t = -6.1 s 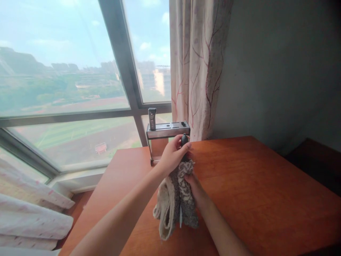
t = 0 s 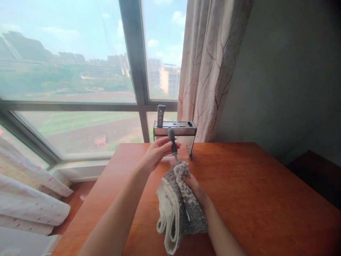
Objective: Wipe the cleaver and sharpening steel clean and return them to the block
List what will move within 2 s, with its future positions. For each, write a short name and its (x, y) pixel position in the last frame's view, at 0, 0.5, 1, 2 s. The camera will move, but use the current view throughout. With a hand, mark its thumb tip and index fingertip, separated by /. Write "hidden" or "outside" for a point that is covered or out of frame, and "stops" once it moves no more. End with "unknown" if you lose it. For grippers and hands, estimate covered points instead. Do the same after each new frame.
sharpening steel with dark handle: (176, 158) (166, 158) (168, 160) (166, 157)
left hand: (173, 143)/(175, 140) (158, 133)/(156, 131) (165, 136)/(165, 135) (158, 134)/(159, 132)

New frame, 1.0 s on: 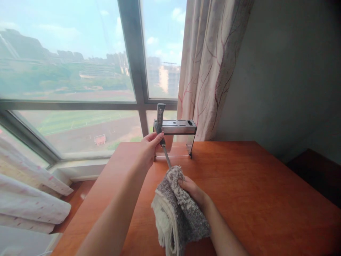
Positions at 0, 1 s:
folded gray and cream cloth: (177, 212) (179, 204)
right hand: (178, 181)/(170, 182) (183, 173)/(172, 175)

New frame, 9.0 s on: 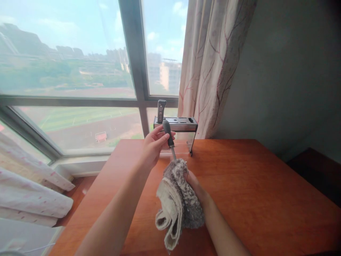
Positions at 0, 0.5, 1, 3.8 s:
sharpening steel with dark handle: (174, 154) (180, 156) (174, 155) (196, 166)
left hand: (170, 136)/(170, 127) (181, 146)/(180, 135) (171, 136)/(170, 130) (180, 179)/(180, 173)

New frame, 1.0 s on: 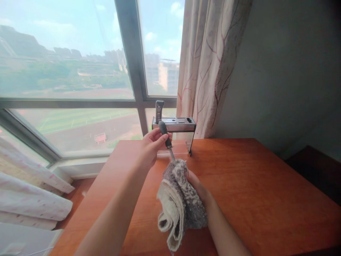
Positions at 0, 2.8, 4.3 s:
sharpening steel with dark handle: (172, 155) (194, 166) (169, 164)
left hand: (169, 136)/(168, 130) (178, 179)/(179, 173) (145, 159)/(150, 161)

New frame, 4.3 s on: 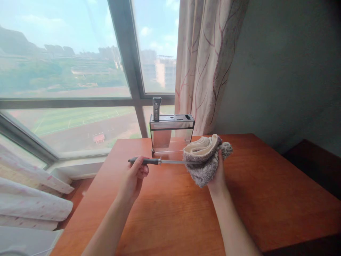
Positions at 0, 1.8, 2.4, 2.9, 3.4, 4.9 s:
sharpening steel with dark handle: (168, 162) (187, 167) (188, 167) (189, 168) (188, 165) (191, 177)
folded gray and cream cloth: (205, 159) hidden (191, 162) (195, 160) (204, 157) (205, 162)
left hand: (143, 157)/(148, 160) (175, 174)/(175, 180) (180, 179)/(180, 177) (169, 168)/(172, 180) (170, 174)/(168, 170) (185, 189)/(185, 185)

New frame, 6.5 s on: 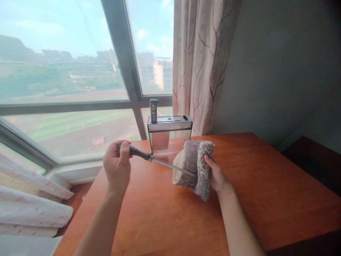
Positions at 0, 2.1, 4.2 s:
sharpening steel with dark handle: (160, 162) (176, 150) (176, 154)
folded gray and cream cloth: (194, 168) (177, 188) hidden
left hand: (126, 144)/(130, 144) (180, 173)/(178, 162) unknown
right hand: (204, 156)/(196, 154) (190, 158)/(180, 158) (193, 182)/(187, 191)

